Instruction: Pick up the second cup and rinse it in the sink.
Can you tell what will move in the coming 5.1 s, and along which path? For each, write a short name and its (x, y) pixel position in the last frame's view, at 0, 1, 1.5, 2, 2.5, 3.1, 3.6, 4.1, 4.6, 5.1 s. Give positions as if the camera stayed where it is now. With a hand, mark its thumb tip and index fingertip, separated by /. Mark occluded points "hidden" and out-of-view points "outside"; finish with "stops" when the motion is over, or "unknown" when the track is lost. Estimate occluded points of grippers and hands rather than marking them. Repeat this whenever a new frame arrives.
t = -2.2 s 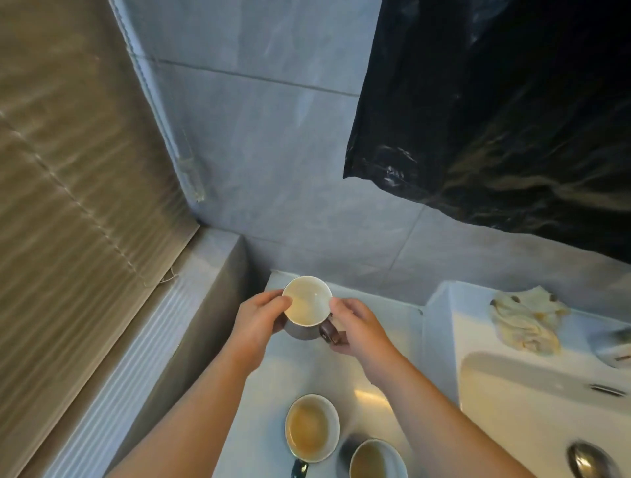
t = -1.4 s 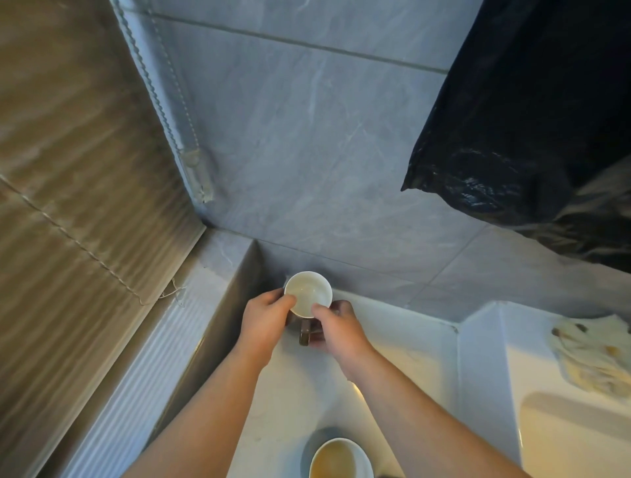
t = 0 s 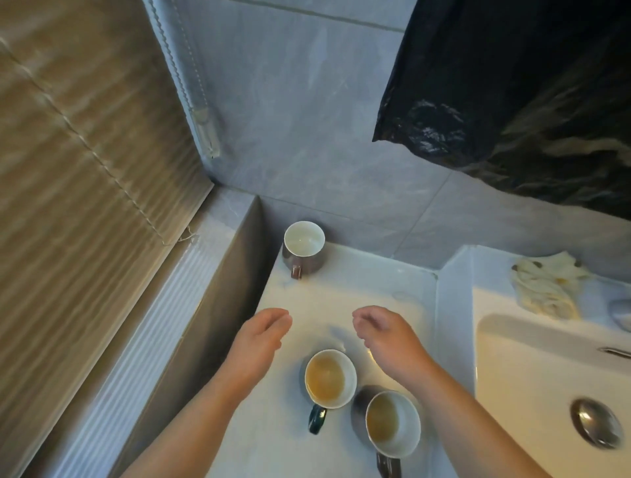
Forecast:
dark green mug: (328, 381) (323, 374) (414, 434) outside outside (628, 400) (622, 390) (621, 390) outside outside
left hand: (286, 315)/(291, 308) (311, 382)/(301, 363) outside/(424, 451) outside outside outside outside outside outside outside
right hand: (355, 319)/(347, 321) (351, 365)/(346, 390) (502, 473)/(478, 448) outside outside outside outside outside outside outside

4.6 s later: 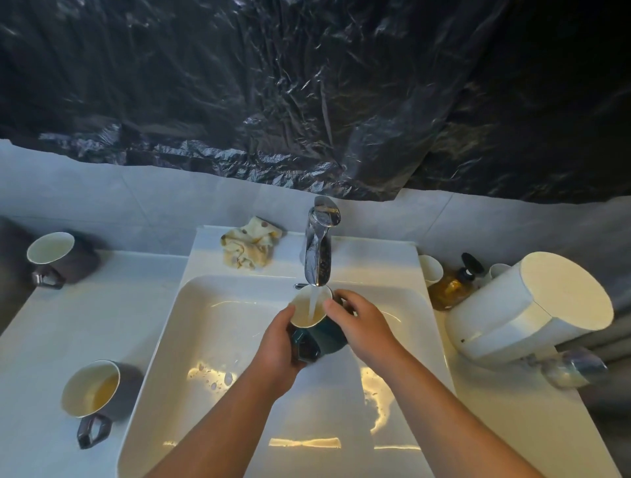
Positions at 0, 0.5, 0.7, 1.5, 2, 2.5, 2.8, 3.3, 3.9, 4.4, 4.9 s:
dark green mug: (317, 323) (318, 323) (315, 322) (306, 318) (318, 335) (328, 340) (330, 340) (326, 336) (309, 333) (319, 330) (313, 328)
left hand: (298, 304)/(314, 308) (300, 310)/(322, 313) (302, 306)/(318, 314) (292, 297)/(295, 310) (301, 316)/(316, 328) (312, 354)/(321, 347) (310, 355)/(322, 354) (304, 352)/(308, 348) (290, 308)/(313, 321) (327, 306)/(311, 308) (288, 306)/(310, 307)
right hand: (323, 295)/(321, 297) (316, 295)/(326, 289) (322, 299)/(328, 293) (326, 300)/(315, 306) (317, 313)/(319, 308) (324, 317)/(331, 315) (336, 330)/(341, 324) (315, 338)/(335, 299) (325, 307)/(315, 300) (332, 316)/(319, 305) (301, 321)/(311, 304)

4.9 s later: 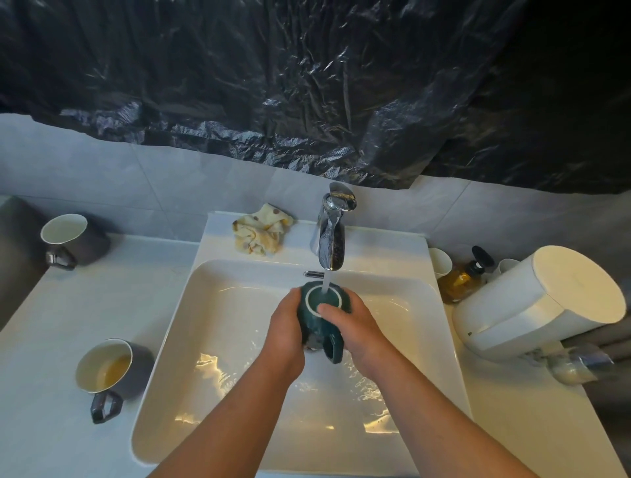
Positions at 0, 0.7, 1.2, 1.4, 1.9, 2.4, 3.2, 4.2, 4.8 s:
dark green mug: (324, 313) (324, 326) (348, 311) (340, 311) (329, 306) (325, 306) (336, 317) (325, 314) (332, 315)
left hand: (300, 291)/(322, 293) (321, 304)/(313, 296) (322, 316)/(331, 329) (314, 314)/(320, 328) (309, 315)/(307, 319) (305, 308)/(305, 325) (303, 300)/(308, 312) (317, 304)/(324, 288) (332, 302)/(329, 279)
right hand: (312, 305)/(322, 290) (335, 285)/(332, 296) (371, 302)/(345, 301) (360, 311)/(345, 307) (352, 291)/(334, 299) (348, 292)/(331, 299) (349, 295)/(333, 303) (345, 288)/(320, 308) (351, 287)/(321, 312)

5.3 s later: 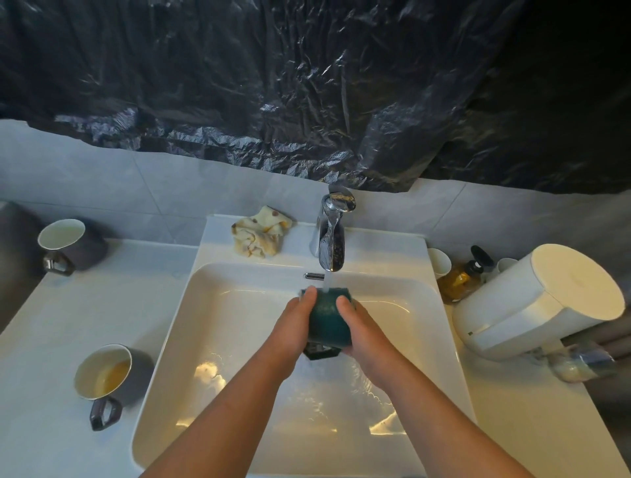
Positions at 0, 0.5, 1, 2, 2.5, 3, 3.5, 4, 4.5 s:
dark green mug: (328, 318) (326, 311) (333, 309) (306, 324) (314, 339) (312, 315) (317, 297) (322, 289) (326, 288)
left hand: (312, 286)/(327, 297) (346, 334)/(316, 292) (319, 297)/(324, 303) (299, 324)/(291, 312) (314, 362)/(313, 315) (305, 311)/(297, 306) (308, 335)/(294, 256) (308, 334)/(295, 244) (310, 336)/(299, 245)
right hand: (339, 294)/(328, 297) (360, 298)/(337, 300) (353, 292)/(333, 302) (341, 270)/(340, 254) (313, 303)/(312, 316) (315, 306)/(323, 304) (322, 327)/(329, 269) (323, 332)/(334, 253) (327, 334)/(335, 254)

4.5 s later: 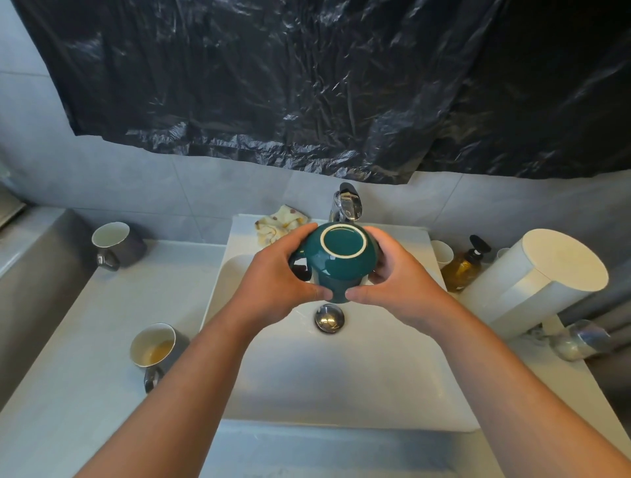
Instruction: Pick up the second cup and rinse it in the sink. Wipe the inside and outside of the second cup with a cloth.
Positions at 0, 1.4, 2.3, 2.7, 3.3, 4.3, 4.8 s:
dark green mug: (340, 260) (317, 261) (320, 312) (245, 299) (239, 289) (311, 344) (302, 326)
pale yellow spotted cloth: (280, 225) (280, 225) (280, 225) (278, 229) (298, 262) (339, 284) (331, 280)
left hand: (328, 299)/(317, 227) (302, 298)/(298, 226) (315, 315)/(311, 303) (239, 308)/(239, 304) (232, 299)/(237, 291) (306, 349)/(319, 344) (320, 353)/(301, 303)
right hand: (342, 296)/(347, 233) (314, 300)/(318, 239) (317, 276)/(309, 280) (277, 242)/(282, 241) (290, 245)/(281, 250) (343, 325)/(338, 308) (318, 338)/(309, 332)

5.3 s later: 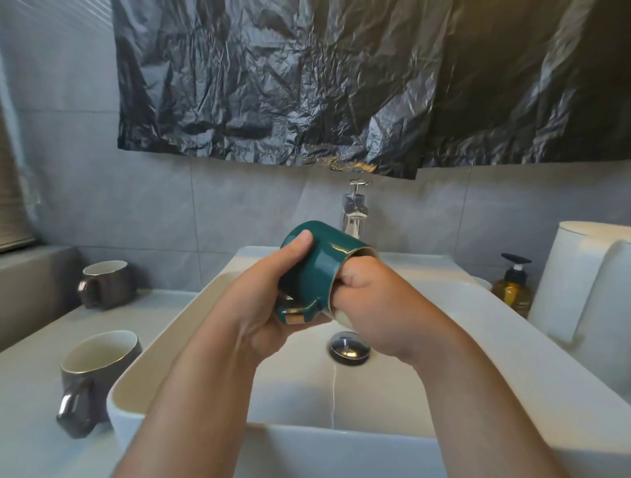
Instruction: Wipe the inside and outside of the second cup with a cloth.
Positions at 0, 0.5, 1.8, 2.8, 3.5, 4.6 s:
dark green mug: (323, 269) (326, 250) (330, 253) (327, 251) (334, 259) (315, 255)
pale yellow spotted cloth: (341, 317) (356, 314) (357, 311) (354, 308) (364, 313) (343, 335)
left hand: (317, 244)/(329, 251) (319, 233)/(330, 230) (320, 237)/(333, 238) (321, 239)/(332, 235) (327, 246)/(333, 241) (328, 236)/(314, 231)
right hand: (320, 286)/(294, 275) (339, 279)/(297, 235) (322, 273)/(300, 253) (324, 270)/(302, 248) (324, 252)/(299, 240) (300, 288)/(280, 266)

